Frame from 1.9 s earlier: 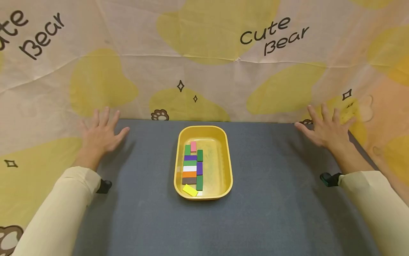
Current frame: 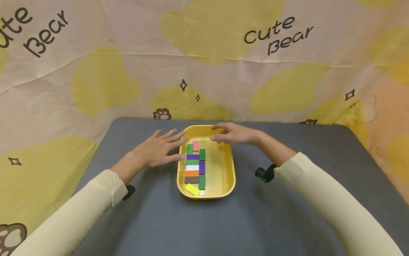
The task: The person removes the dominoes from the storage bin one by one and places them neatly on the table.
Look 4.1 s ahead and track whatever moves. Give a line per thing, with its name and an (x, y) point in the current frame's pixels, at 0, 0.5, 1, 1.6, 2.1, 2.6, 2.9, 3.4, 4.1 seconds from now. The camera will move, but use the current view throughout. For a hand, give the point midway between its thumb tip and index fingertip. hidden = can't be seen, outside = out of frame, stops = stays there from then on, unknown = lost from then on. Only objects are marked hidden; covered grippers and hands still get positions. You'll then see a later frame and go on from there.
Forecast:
dark green domino: (203, 154) (203, 154) (203, 154) (203, 154) (200, 155) (200, 154) (200, 155) (198, 156) (207, 143)
right hand: (208, 134) (204, 138) (199, 143) (195, 144) (196, 145) (195, 148) (195, 150) (196, 151) (203, 138)

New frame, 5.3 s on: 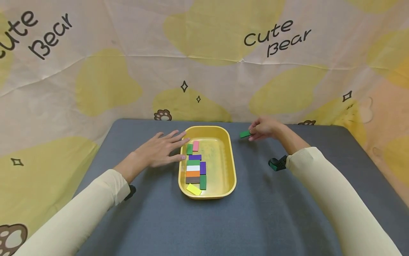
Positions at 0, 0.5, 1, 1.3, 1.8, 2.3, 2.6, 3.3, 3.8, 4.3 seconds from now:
right hand: (246, 132) (254, 133) (254, 136) (255, 136) (255, 136) (255, 136) (255, 135) (227, 120) (204, 130) (197, 139)

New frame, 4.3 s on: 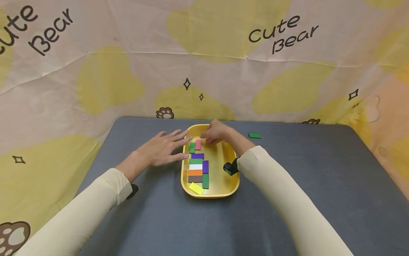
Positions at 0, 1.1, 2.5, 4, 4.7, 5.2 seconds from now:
light green domino: (192, 148) (190, 148) (191, 151) (221, 128) (259, 123) (269, 129)
right hand: (199, 138) (193, 144) (188, 146) (219, 121) (257, 118) (268, 125)

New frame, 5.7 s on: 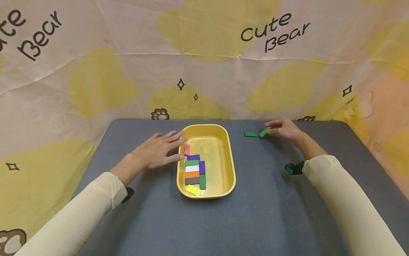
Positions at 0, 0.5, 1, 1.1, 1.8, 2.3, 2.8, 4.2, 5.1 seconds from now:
right hand: (264, 129) (266, 132) (265, 134) (265, 134) (266, 134) (261, 121) (233, 122) (187, 144) (181, 149)

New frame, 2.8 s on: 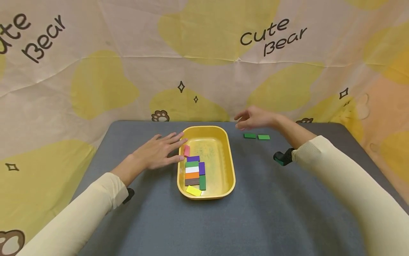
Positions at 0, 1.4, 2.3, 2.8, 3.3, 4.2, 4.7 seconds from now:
pink domino: (187, 151) (187, 151) (186, 152) (186, 152) (187, 151) (202, 134) (214, 128)
right hand: (233, 124) (187, 146) (181, 150) (182, 151) (183, 150) (198, 132) (214, 124)

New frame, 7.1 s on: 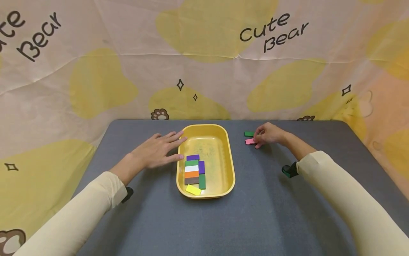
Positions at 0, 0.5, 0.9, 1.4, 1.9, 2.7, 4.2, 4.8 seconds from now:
purple domino: (193, 157) (193, 157) (193, 157) (193, 157) (193, 157) (193, 157) (189, 156) (184, 156)
right hand: (252, 140) (251, 139) (253, 134) (240, 118) (216, 123) (198, 140) (190, 153) (184, 159)

